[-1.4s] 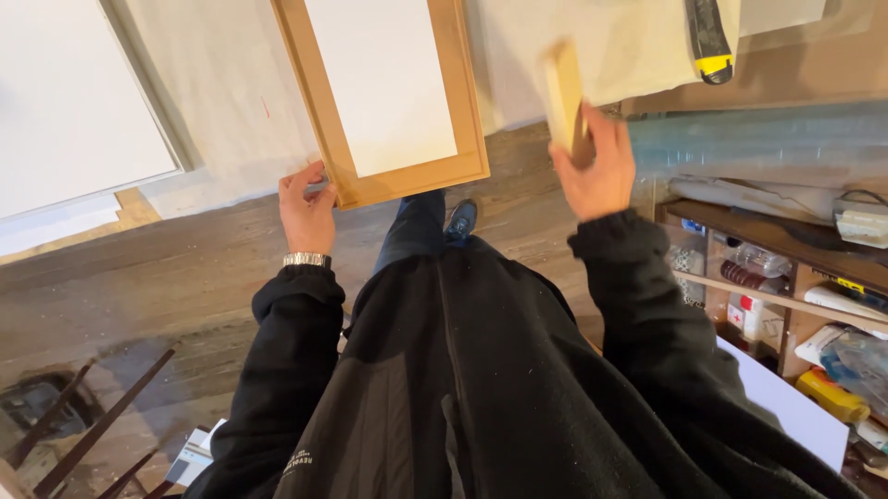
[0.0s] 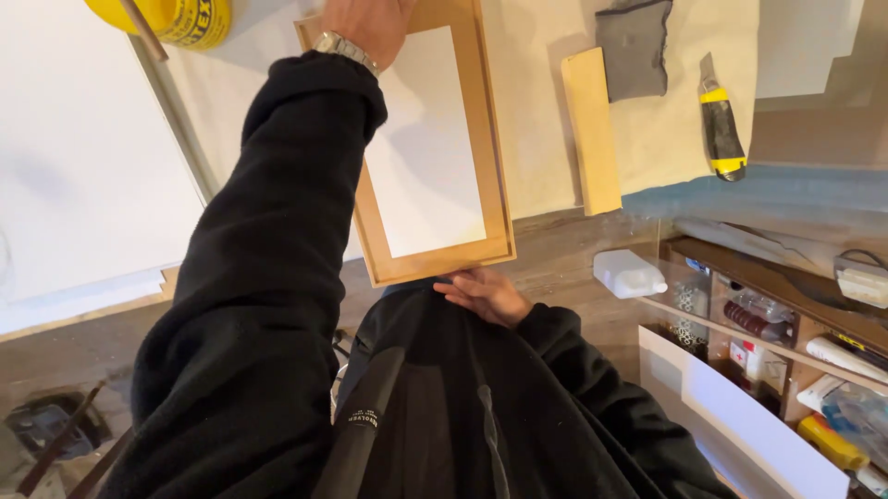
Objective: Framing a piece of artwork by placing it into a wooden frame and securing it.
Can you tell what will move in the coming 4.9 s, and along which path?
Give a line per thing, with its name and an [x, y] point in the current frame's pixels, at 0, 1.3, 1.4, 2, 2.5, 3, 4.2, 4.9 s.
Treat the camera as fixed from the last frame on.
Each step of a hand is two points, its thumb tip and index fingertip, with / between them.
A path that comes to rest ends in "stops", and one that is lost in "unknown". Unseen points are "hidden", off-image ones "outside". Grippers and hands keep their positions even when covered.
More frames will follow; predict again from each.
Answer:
wooden picture frame with artwork: [420, 139] [420, 149] [416, 163] [400, 191] [399, 194] [414, 198] [405, 192] [405, 190]
long light wooden block: [591, 132] [591, 132] [591, 132] [591, 132] [591, 132] hidden [505, 247] [496, 220]
left hand: outside/[393, 4] [386, 293]/[389, 270] [337, 280]/[335, 251] [291, 248]/[281, 222] [294, 220]/[274, 182] [360, 104]/[376, 89] [379, 103]/[385, 98] [378, 102]/[385, 97]

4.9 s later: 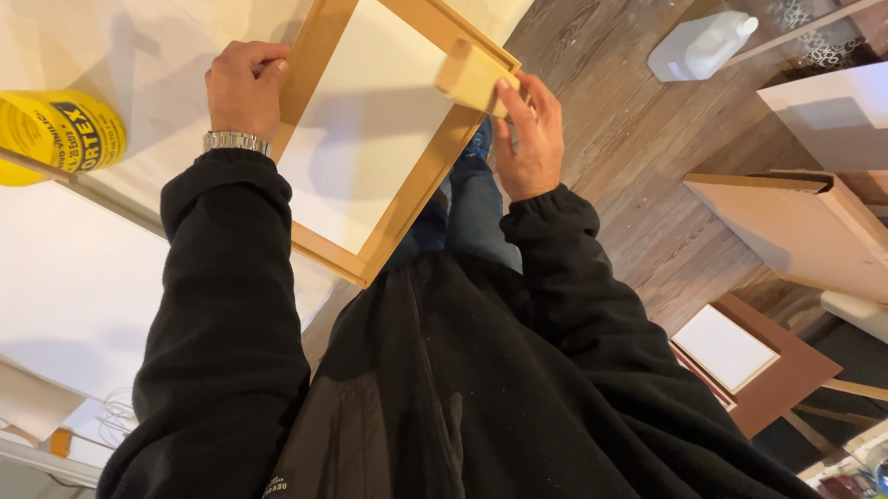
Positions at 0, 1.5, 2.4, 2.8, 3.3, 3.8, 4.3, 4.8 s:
wooden picture frame with artwork: [375, 128] [375, 124] [372, 127] [369, 125] [375, 127] [372, 126] [368, 129] [357, 119]
long light wooden block: [479, 79] [560, 72] outside outside stops
right hand: [502, 120]/[507, 86] [551, 123]/[568, 88] [543, 9]/outside outside [518, 80]/[506, 101] [484, 133]/[485, 135] [458, 184]/[449, 169] [411, 178]/[405, 168]

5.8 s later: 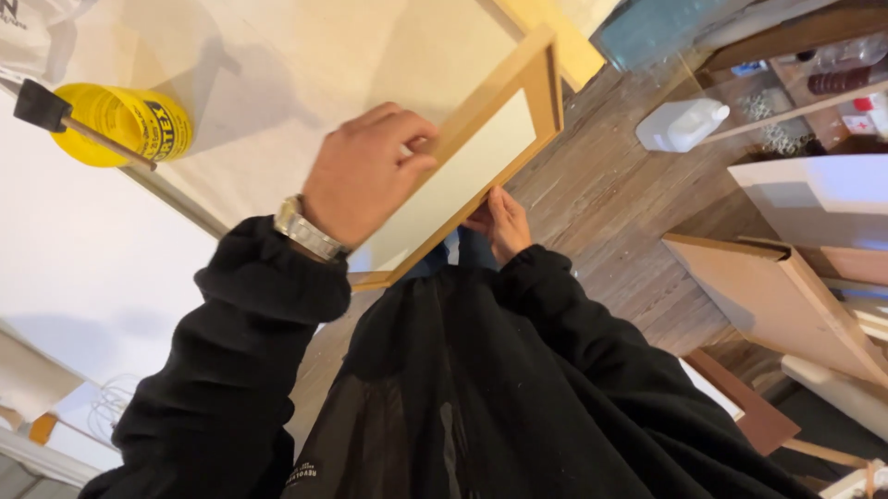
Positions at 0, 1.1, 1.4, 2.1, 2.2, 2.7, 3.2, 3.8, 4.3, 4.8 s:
wooden picture frame with artwork: [451, 180] [515, 218] [468, 195] [450, 88] [444, 60] [400, 98] [389, 82] [379, 87] [364, 98] [350, 98]
left hand: [431, 160]/[426, 146] [451, 99]/[439, 92] [398, 102]/[388, 97] [287, 77]/[290, 33] [279, 65]/[285, 36] [288, 133]/[300, 125] [293, 155]/[306, 139] [293, 152]/[309, 138] [263, 146]/[287, 124] [247, 152]/[271, 124]
right hand: [495, 192]/[472, 190] [463, 109]/[445, 117] [414, 150]/[405, 164] [471, 106]/[460, 127] [487, 101]/[476, 123] [487, 40]/[475, 76] outside/[458, 10] outside outside/[394, 2] outside

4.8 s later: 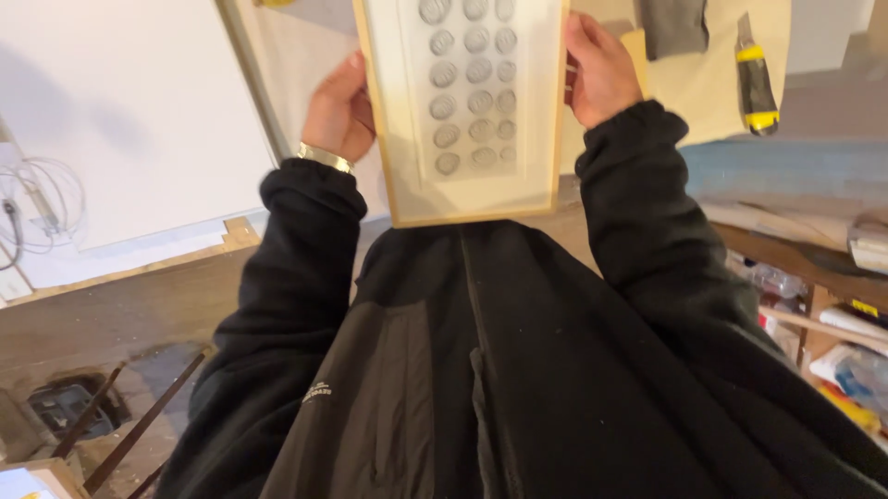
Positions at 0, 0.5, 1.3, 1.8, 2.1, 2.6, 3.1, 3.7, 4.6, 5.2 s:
wooden picture frame with artwork: [465, 76] [471, 75] [463, 86] [458, 75] [455, 79] [466, 27] outside [452, 39] [444, 44] [447, 47]
left hand: [350, 55]/[385, 47] [360, 75]/[387, 59] [355, 81]/[380, 60] [351, 76]/[377, 61] [353, 78]/[376, 63] [345, 21]/[359, 6] [360, 101]/[358, 33] [377, 87]/[383, 74] [382, 71]/[361, 46] outside
right hand: [573, 23]/[548, 20] [576, 42]/[546, 45] [567, 52]/[540, 52] [563, 53]/[534, 51] [560, 52]/[533, 49] outside/[579, 6] [597, 52]/outside [539, 58]/[546, 29] [542, 105]/[536, 109] [478, 177]/[470, 189]

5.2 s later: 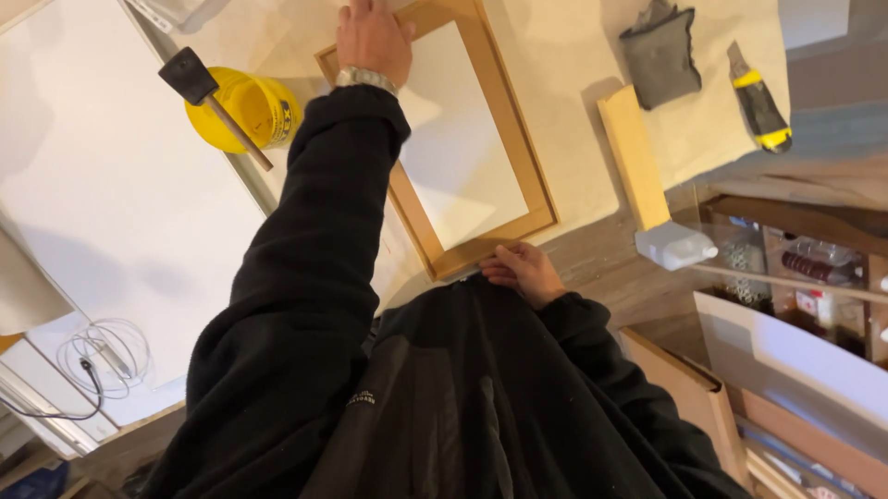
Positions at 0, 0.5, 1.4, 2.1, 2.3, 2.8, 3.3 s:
wooden picture frame with artwork: [447, 136] [533, 76] [536, 142] [500, 71] [460, 105] [450, 120] [456, 114]
left hand: [410, 29]/[387, 12] [313, 42]/[308, 34] [350, 164]/[349, 157] [505, 240]/[512, 238] [509, 235]/[519, 231] stops
right hand: [501, 246]/[494, 254] [622, 184]/[617, 158] [699, 136]/[710, 77] outside outside outside [558, 142]/[552, 133]

